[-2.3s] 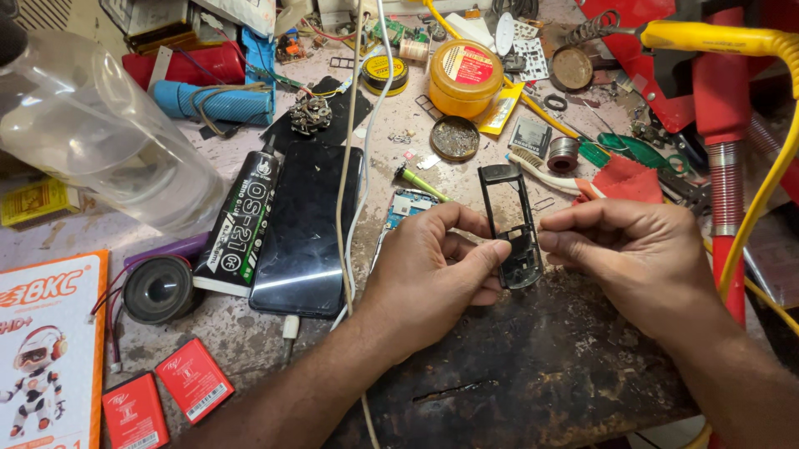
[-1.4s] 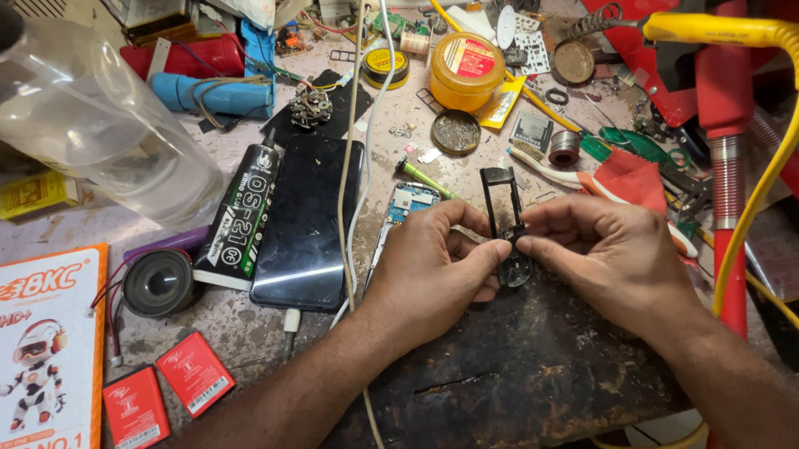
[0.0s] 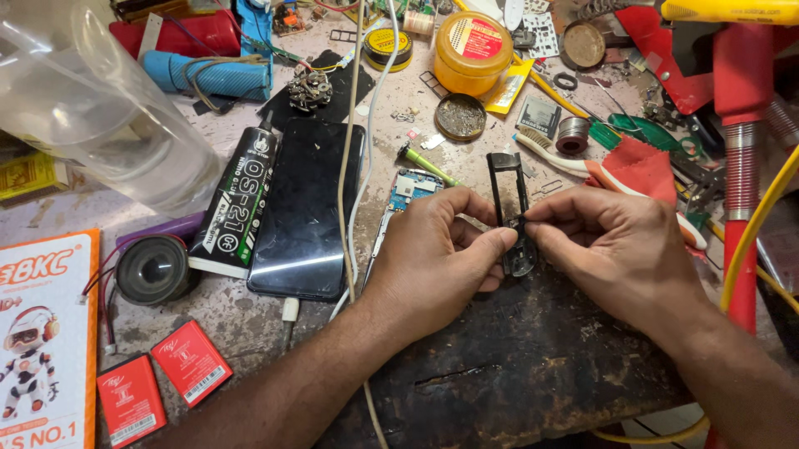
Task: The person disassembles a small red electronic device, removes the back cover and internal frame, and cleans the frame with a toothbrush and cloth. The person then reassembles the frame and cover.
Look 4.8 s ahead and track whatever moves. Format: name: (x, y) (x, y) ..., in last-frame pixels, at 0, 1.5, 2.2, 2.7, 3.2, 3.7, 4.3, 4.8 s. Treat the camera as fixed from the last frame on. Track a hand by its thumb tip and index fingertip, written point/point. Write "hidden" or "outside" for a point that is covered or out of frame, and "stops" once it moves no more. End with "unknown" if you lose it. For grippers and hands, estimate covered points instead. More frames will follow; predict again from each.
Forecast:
right hand: (538, 232)/(536, 216) (534, 240)/(528, 217) (542, 236)/(538, 210) (540, 235)/(545, 215) (548, 232)/(537, 208) (539, 236)/(541, 213) (540, 237)/(539, 217) (547, 226)/(575, 214)

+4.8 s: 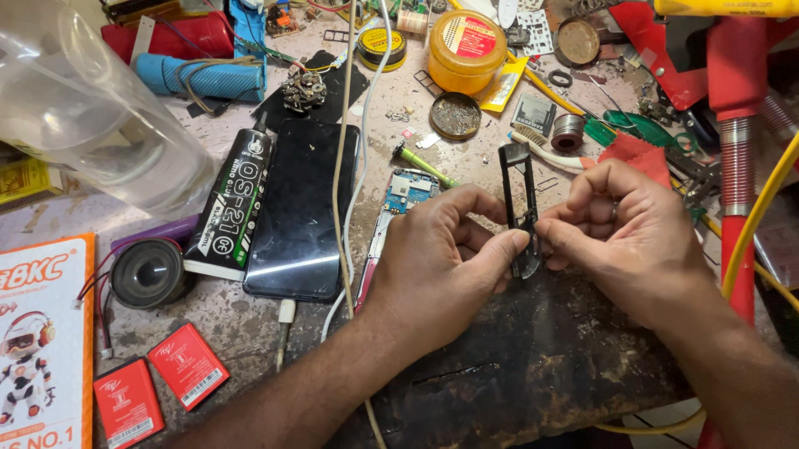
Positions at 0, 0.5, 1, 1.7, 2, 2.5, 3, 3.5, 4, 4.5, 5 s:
right hand: (544, 224)/(572, 211) (543, 227)/(565, 204) (546, 225)/(568, 195) (544, 223)/(574, 181) (547, 222)/(569, 185) (548, 223)/(570, 181) (546, 218)/(549, 199) (545, 224)/(538, 204) (539, 226)/(555, 194) (546, 227)/(545, 211) (537, 226)/(541, 212)

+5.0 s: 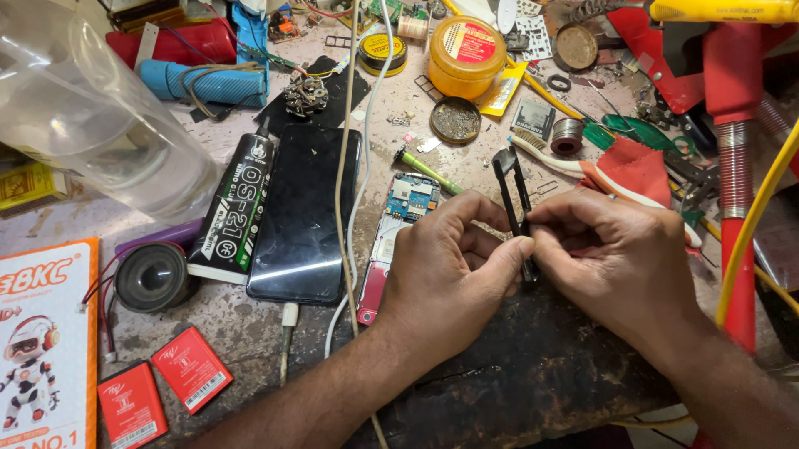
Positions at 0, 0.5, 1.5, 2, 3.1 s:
black plastic phone frame: (516, 215) (516, 214) (507, 220) (509, 214) (487, 183)
left hand: (524, 245)/(507, 242) (525, 245)/(510, 242) (514, 242)/(501, 239) (514, 238)/(499, 234) (490, 212)/(477, 206)
right hand: (538, 229)/(541, 215) (543, 228)/(543, 212) (544, 261)/(530, 230) (546, 225)/(552, 208) (549, 235)/(543, 210)

